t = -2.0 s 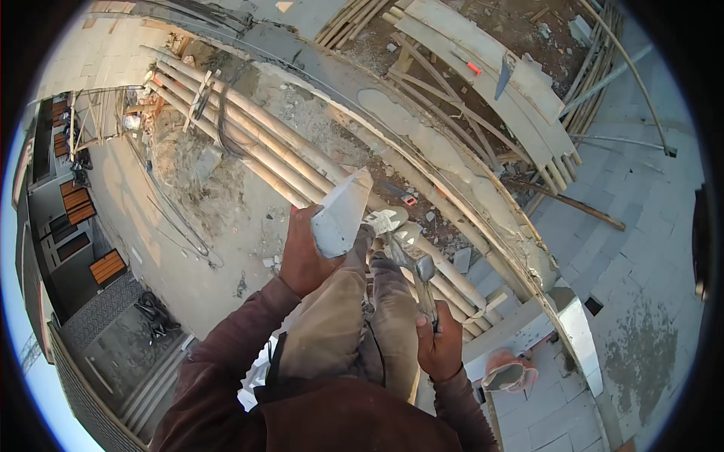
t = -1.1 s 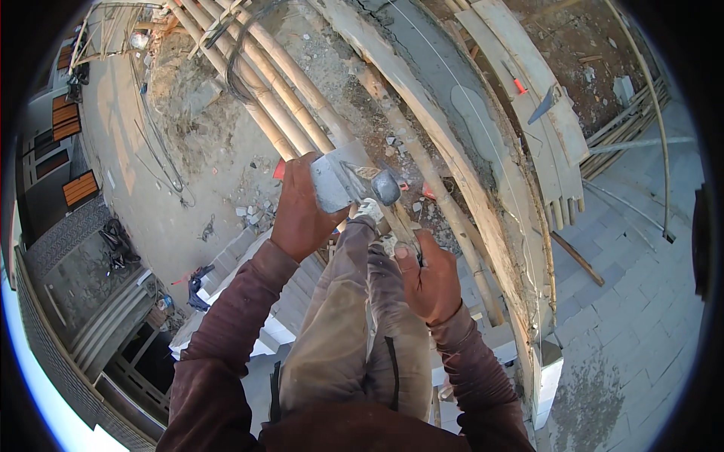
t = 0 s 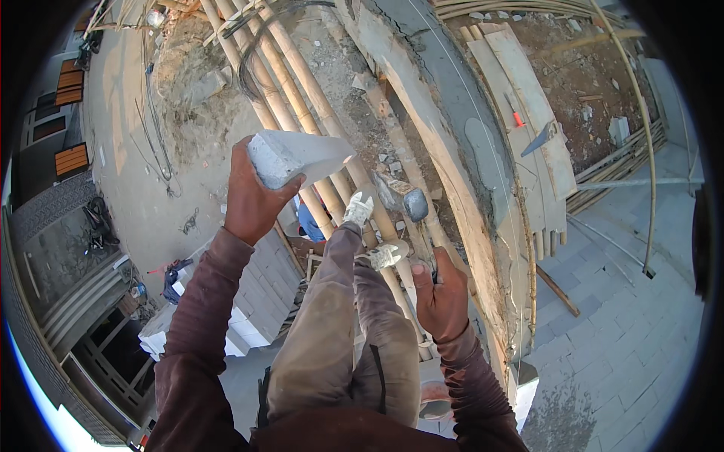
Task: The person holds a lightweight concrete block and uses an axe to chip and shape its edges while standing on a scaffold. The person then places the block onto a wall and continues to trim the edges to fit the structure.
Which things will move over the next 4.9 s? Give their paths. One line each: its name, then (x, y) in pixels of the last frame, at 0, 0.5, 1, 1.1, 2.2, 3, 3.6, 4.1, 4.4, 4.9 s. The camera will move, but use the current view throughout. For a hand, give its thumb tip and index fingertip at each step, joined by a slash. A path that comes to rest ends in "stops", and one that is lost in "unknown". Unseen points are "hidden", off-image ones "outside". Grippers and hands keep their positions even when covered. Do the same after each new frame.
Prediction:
light grey concrete block: (296, 158) (260, 108) (251, 108) (249, 105) (241, 101) (244, 98) (236, 105) (243, 96) (237, 104) (240, 98)
wooden-handled hand axe: (408, 206) (334, 111) (255, 74) (246, 50) (232, 31) (306, 19) (242, 66) (250, 10) (228, 47) (262, 78)
left hand: (297, 175)/(261, 135) (272, 124)/(234, 97) (270, 118)/(234, 88) (267, 120)/(230, 90) (255, 121)/(220, 87) (255, 119)/(224, 99) (252, 118)/(219, 93) stops
right hand: (409, 263)/(419, 248) (348, 159)/(362, 147) (276, 97)/(293, 84) (261, 77)/(280, 63) (224, 63)/(256, 55) (259, 66)/(282, 62) (258, 89)/(282, 83) (225, 47)/(257, 46) (239, 71)/(263, 63) (261, 98)/(288, 91)

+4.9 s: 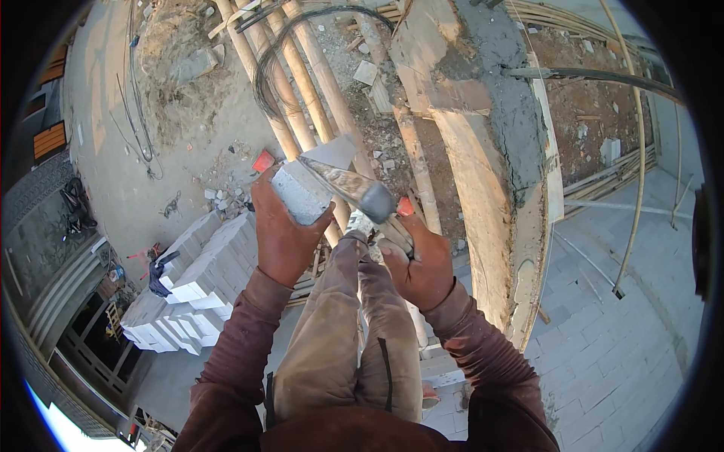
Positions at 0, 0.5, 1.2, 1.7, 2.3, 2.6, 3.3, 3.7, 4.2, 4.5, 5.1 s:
light grey concrete block: (308, 184) (310, 202) (305, 187) (306, 200) (308, 203) (307, 201) (308, 207) (303, 209) (313, 209) (306, 207) (302, 200)
wooden-handled hand axe: (362, 198) (328, 169) (343, 187) (338, 173) (358, 175) (363, 159) (317, 158) (333, 165) (350, 158) (331, 149) (342, 180)
left hand: (326, 208)/(280, 165) (333, 220)/(287, 181) (322, 209)/(274, 169) (323, 221)/(278, 184) (325, 224)/(279, 186) (322, 224)/(274, 188) (322, 232)/(275, 196) (320, 229)/(272, 194) (329, 235)/(280, 199) (323, 235)/(276, 200) (314, 221)/(267, 188)
right hand: (375, 245)/(392, 222) (357, 209)/(381, 206) (375, 231)/(391, 211) (364, 213)/(382, 203) (367, 228)/(383, 202) (368, 220)/(384, 200) (345, 202)/(365, 186) (355, 209)/(373, 197) (360, 210)/(374, 197) (351, 203)/(368, 188) (361, 204)/(379, 197)

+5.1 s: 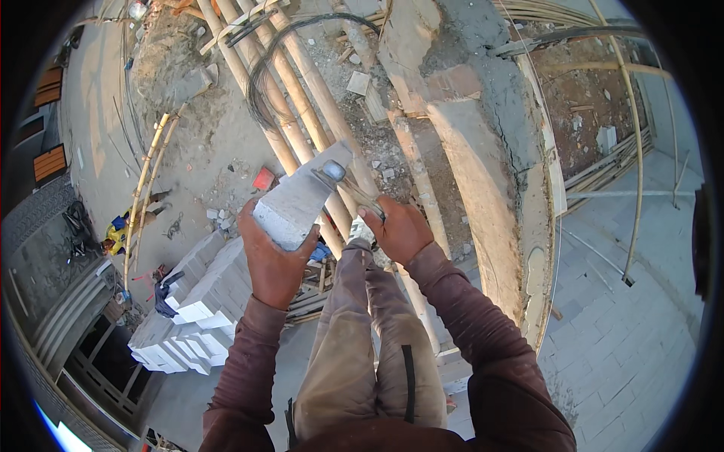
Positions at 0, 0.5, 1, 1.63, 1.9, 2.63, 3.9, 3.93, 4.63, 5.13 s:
light grey concrete block: (297, 201) (295, 209) (295, 198) (305, 212) (303, 212) (322, 208) (314, 192) (316, 190) (307, 183) (315, 178)
wooden-handled hand axe: (338, 179) (312, 150) (343, 177) (323, 158) (336, 176) (417, 241) hidden hidden (409, 248) (400, 233)
left hand: (311, 223)/(260, 190) (315, 234)/(262, 202) (313, 224)/(258, 189) (323, 238)/(273, 204) (323, 238)/(271, 205) (346, 254)/(307, 217) (330, 220)/(290, 183) (331, 219)/(291, 182) (324, 213)/(282, 172) (324, 205)/(301, 154)
right hand: (360, 202)/(378, 195) (335, 192)/(355, 184) (363, 211)/(376, 194) (346, 196)/(367, 190) (357, 203)/(375, 203) (416, 274)/(427, 274) (416, 308)/(433, 303) (420, 311)/(434, 306) (406, 283)/(421, 279) (392, 269)/(403, 268)

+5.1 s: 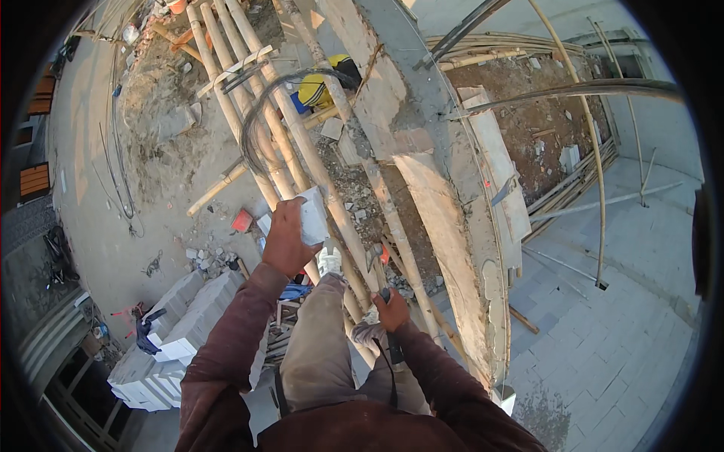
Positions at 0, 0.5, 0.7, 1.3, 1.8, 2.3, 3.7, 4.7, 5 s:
light grey concrete block: (312, 217) (291, 223) (291, 222) (308, 254) (329, 275) (328, 272) (316, 267) stops
wooden-handled hand axe: (377, 262) (377, 248) (358, 223) (347, 221) (396, 241) (346, 243) (354, 233) (345, 237) (362, 235)
left hand: (319, 239)/(303, 198) (297, 240)/(258, 206) (300, 235)/(251, 205) (321, 267)/(280, 241) (342, 286)/(313, 269) (343, 281)/(313, 263) (330, 279)/(287, 264) unknown
right hand: (372, 292)/(381, 292) (374, 273)/(379, 275) (362, 261)/(364, 256) (359, 259)/(358, 253) (379, 286)/(377, 272) (363, 273)/(367, 259) (366, 272)/(367, 259) (361, 267)/(362, 256) (364, 269)/(364, 254)

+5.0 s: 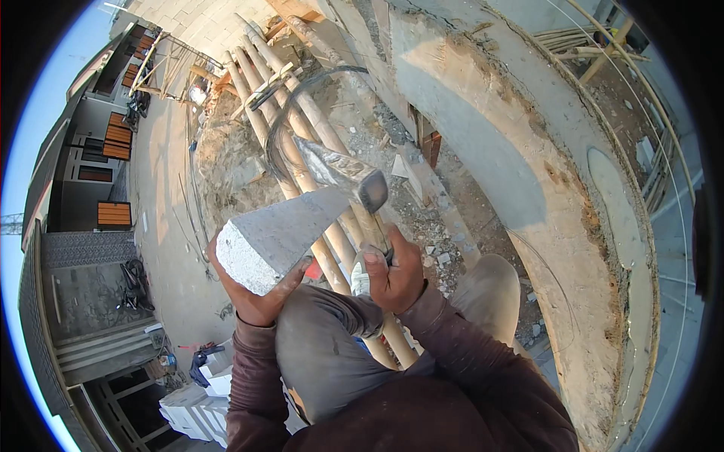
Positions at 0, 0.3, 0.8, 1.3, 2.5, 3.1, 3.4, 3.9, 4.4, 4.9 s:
light grey concrete block: (277, 236) (271, 235) (271, 237) (277, 232) (275, 231) (364, 266) (372, 266) (367, 282) (284, 235) (255, 238)
wooden-handled hand axe: (351, 186) (325, 163) (357, 207) (319, 189) (331, 211) (388, 195) (393, 205) (394, 221) (348, 198) (316, 167)
left hand: (303, 263)/(225, 225) (301, 260)/(223, 226) (299, 262)/(220, 227) (306, 259)/(226, 221) (300, 251)/(219, 221) (366, 323)/(359, 272) (378, 346)/(382, 291) (342, 223)/(343, 234) (310, 284)/(233, 206) (293, 260)/(196, 230)
right hand: (357, 246)/(368, 228) (350, 240)/(363, 225) (361, 255)/(373, 245) (343, 230)/(360, 225) (359, 248)/(375, 247) (375, 223)/(374, 246) (384, 227)/(379, 246) (376, 253)/(378, 262) (327, 208)/(330, 224) (334, 225)/(340, 222)

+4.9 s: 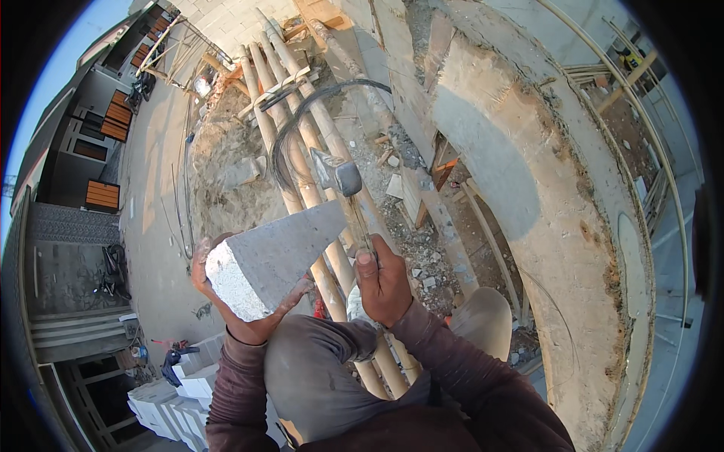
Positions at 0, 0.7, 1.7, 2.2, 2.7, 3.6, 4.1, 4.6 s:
light grey concrete block: (271, 258) (273, 253) (271, 249) (274, 246) (273, 243) (268, 245) (273, 242) (274, 242)
wooden-handled hand axe: (343, 185) (322, 178) (339, 204) (363, 204) (346, 214) (364, 194) (349, 219) (318, 184)
left hand: (310, 285)/(204, 241) (315, 280)/(209, 234) (306, 270)/(201, 231) (311, 268)/(202, 227) (307, 266)/(197, 227) (298, 267)/(187, 232) (305, 261)/(199, 228) (305, 266)/(195, 231)
right hand: (358, 252)/(359, 248) (348, 245)/(353, 252) (364, 260)/(370, 265) (367, 257)/(366, 267) (367, 252)/(376, 266) (371, 253)/(367, 265) (364, 253)/(372, 264) (341, 229)/(349, 239)

